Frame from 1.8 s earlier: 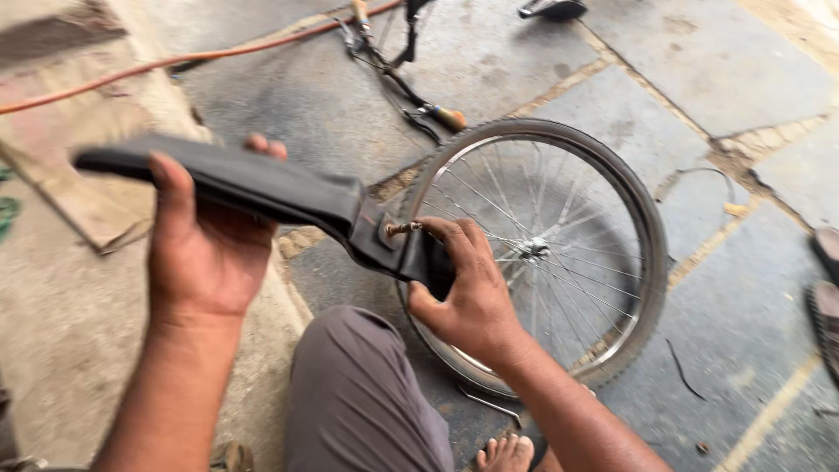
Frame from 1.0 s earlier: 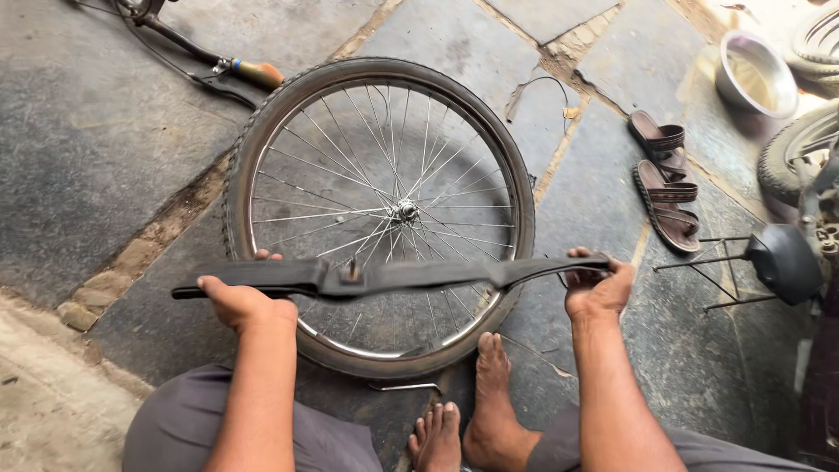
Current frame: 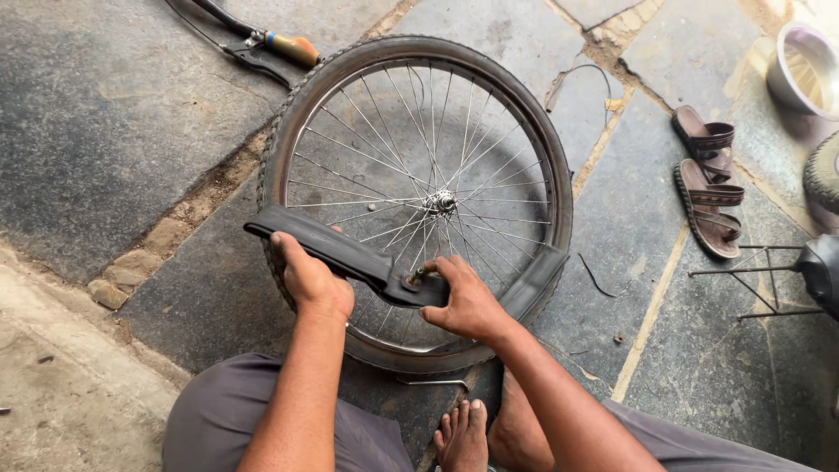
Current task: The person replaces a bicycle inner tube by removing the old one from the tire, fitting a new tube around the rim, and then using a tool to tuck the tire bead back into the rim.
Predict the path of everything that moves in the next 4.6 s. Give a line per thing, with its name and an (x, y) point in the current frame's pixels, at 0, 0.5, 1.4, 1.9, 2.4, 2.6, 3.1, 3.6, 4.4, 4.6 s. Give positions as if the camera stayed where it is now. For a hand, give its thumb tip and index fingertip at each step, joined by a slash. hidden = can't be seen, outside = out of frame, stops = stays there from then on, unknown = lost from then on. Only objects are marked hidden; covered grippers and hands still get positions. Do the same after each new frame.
black rubber inner tube: (400, 286) (399, 264) (504, 216) (581, 218) (625, 244) (645, 240) (776, 315) (565, 72) outside (435, 171)
small metal valve nut: (414, 278) hidden hidden hidden hidden hidden hidden (709, 188) hidden hidden
left hand: (271, 236)/(298, 221) (303, 218)/(339, 209) (358, 235)/(356, 226) (308, 234)/(299, 232) (351, 246)/(328, 236) (409, 262)/(371, 219) (762, 390)/(718, 336) (539, 413)/(526, 388) (482, 383)/(472, 367) (490, 394)/(478, 380)
right hand: (422, 316)/(420, 270) (409, 286)/(410, 264) (661, 202)/(646, 209) (817, 205)/(796, 217) outside outside outside/(830, 264) outside (714, 80)/(781, 13) (684, 42)/outside

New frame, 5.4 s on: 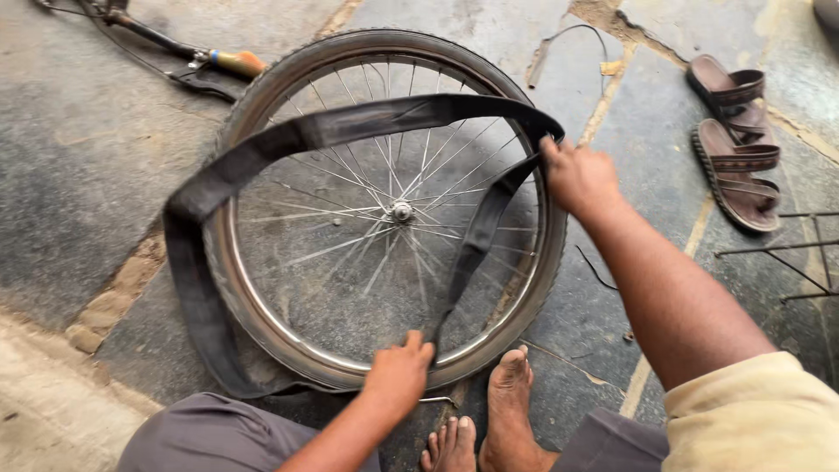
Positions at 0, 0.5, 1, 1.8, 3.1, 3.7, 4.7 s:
black rubber inner tube: (374, 121) (424, 111) (443, 120) (444, 97) (406, 84) stops
left hand: (419, 366)/(420, 356) (290, 324)/(294, 316) (224, 223)/(188, 198) (203, 159)/(204, 168) (364, 275)/(363, 229) (370, 366)/(370, 364) (415, 379)/(415, 365)
right hand: (556, 164)/(548, 143) (516, 219)/(512, 205) (496, 195)/(515, 158) (502, 184)/(490, 167) (522, 197)/(538, 161) (560, 180)/(591, 160) (500, 376)/(487, 351)

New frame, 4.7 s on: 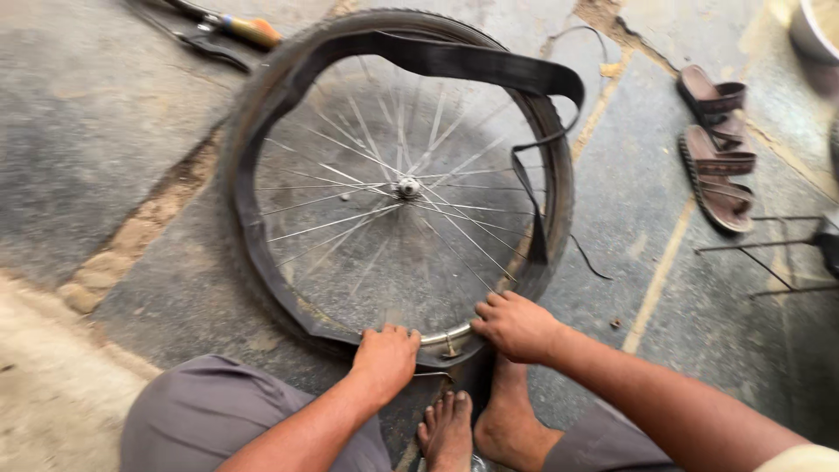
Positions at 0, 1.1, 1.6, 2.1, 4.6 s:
small metal valve nut: (450, 349) (440, 326) (445, 324) (439, 328) hidden
left hand: (409, 351)/(409, 338) (417, 362)/(417, 336) (423, 378)/(443, 337) (425, 374)/(440, 343) (453, 326)/(451, 299)
right hand: (493, 349)/(481, 326) (442, 326)/(433, 309) (442, 323)/(438, 317) (438, 329)/(441, 321) (423, 305)/(424, 299)

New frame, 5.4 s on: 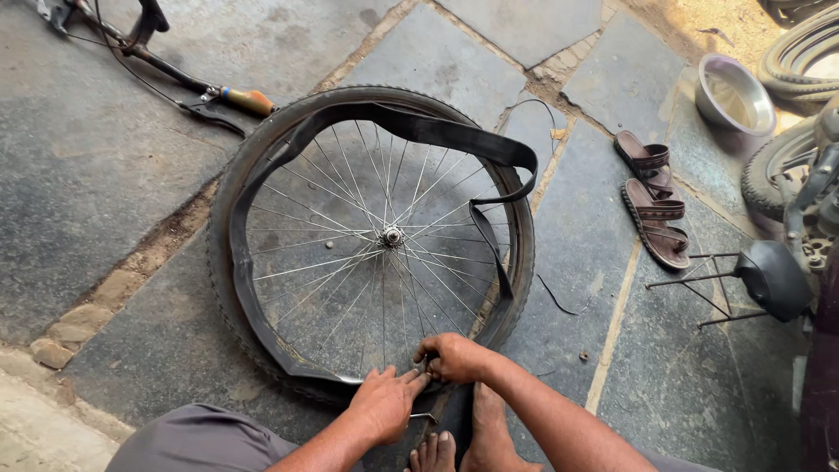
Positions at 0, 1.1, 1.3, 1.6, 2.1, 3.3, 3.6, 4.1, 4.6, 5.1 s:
small metal valve nut: (425, 363) (417, 285) (518, 236) (536, 342) (526, 341) stops
left hand: (399, 416)/(423, 375) (398, 416)/(426, 378) (398, 412)/(424, 375) (402, 391)/(405, 376) (388, 419)/(392, 382) (388, 400)/(393, 389) (392, 413)/(399, 403) (393, 398)/(393, 394) (388, 405)/(383, 393) (396, 411)/(394, 396)
right hand: (426, 368)/(416, 361) (423, 282)/(426, 283) (515, 241)/(516, 242) (531, 325)/(532, 333) (540, 290)/(547, 280) (473, 387)/(469, 364) (478, 390)/(471, 373) (464, 372)/(465, 364) (430, 400)/(435, 373) (433, 401)/(421, 376)

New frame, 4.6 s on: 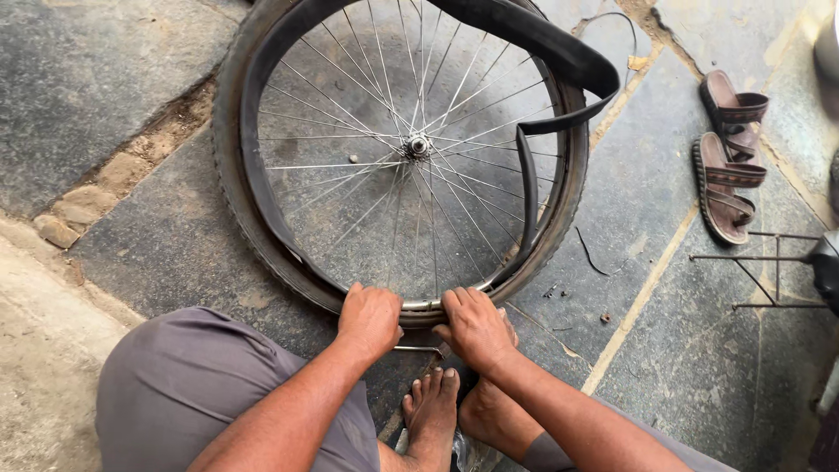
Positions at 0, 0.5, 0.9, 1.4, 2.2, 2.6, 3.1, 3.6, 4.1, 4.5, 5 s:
black rubber inner tube: (465, 10) (481, 16) (472, 6) (489, 19) (548, 54) (547, 54) (553, 54) (553, 56) (560, 58) (545, 49) (529, 38)
left hand: (394, 330)/(390, 318) (401, 338)/(401, 322) (397, 329)/(400, 319) (412, 329)/(411, 326) (420, 328)/(402, 320) (409, 306)/(410, 305) (417, 321)/(406, 312) (417, 323)/(406, 313) (415, 320)/(407, 312) (421, 316)/(409, 311) (427, 340)/(413, 306)
right hand: (437, 333)/(447, 308) (440, 334)/(431, 308) (441, 330)/(432, 313) (438, 337)/(437, 321) (438, 345)/(435, 320) (438, 344)/(432, 323) (441, 345)/(438, 331) (442, 344)/(437, 329) (442, 342)/(438, 324) (447, 332)/(446, 316) (448, 332)/(445, 300)

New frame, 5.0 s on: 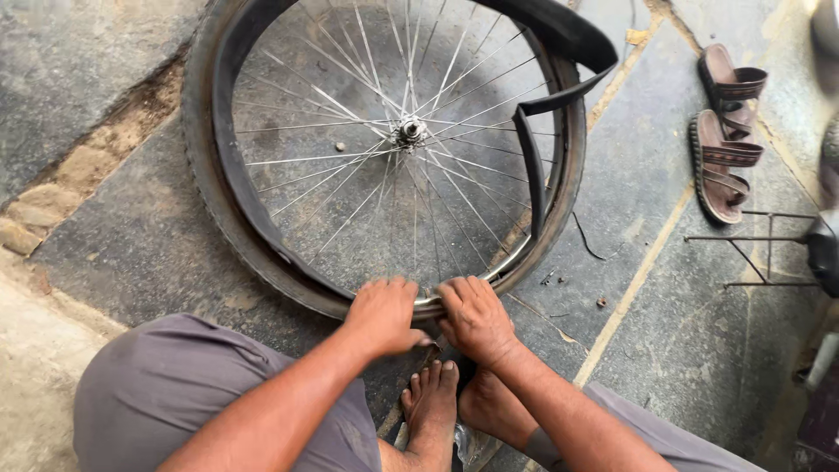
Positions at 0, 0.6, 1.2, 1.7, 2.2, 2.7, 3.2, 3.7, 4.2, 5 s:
black rubber inner tube: (524, 10) outside outside outside outside outside outside outside outside outside
spoked bicycle wheel with tire: (410, 132) (403, 128) (400, 124) (402, 123) (395, 126) (395, 122) (398, 112) stops
small metal valve nut: (547, 278) (547, 278) (547, 278) (547, 278) (544, 277) (565, 268) (410, 255) (409, 267) stops
left hand: (422, 332)/(407, 298) (389, 339)/(379, 308) (406, 322)/(406, 287) (405, 314)/(406, 287) (402, 316)/(404, 294) (396, 312)/(398, 283) (380, 284)/(386, 267) stops
right hand: (443, 324)/(440, 291) (438, 323)/(444, 299) (428, 328)/(419, 277) (428, 307)/(418, 264) (550, 272)/(552, 266) (566, 255)/(569, 262) (412, 253)/(409, 249) (405, 272)/(396, 264) (408, 275)/(398, 271) (406, 256)/(414, 264)

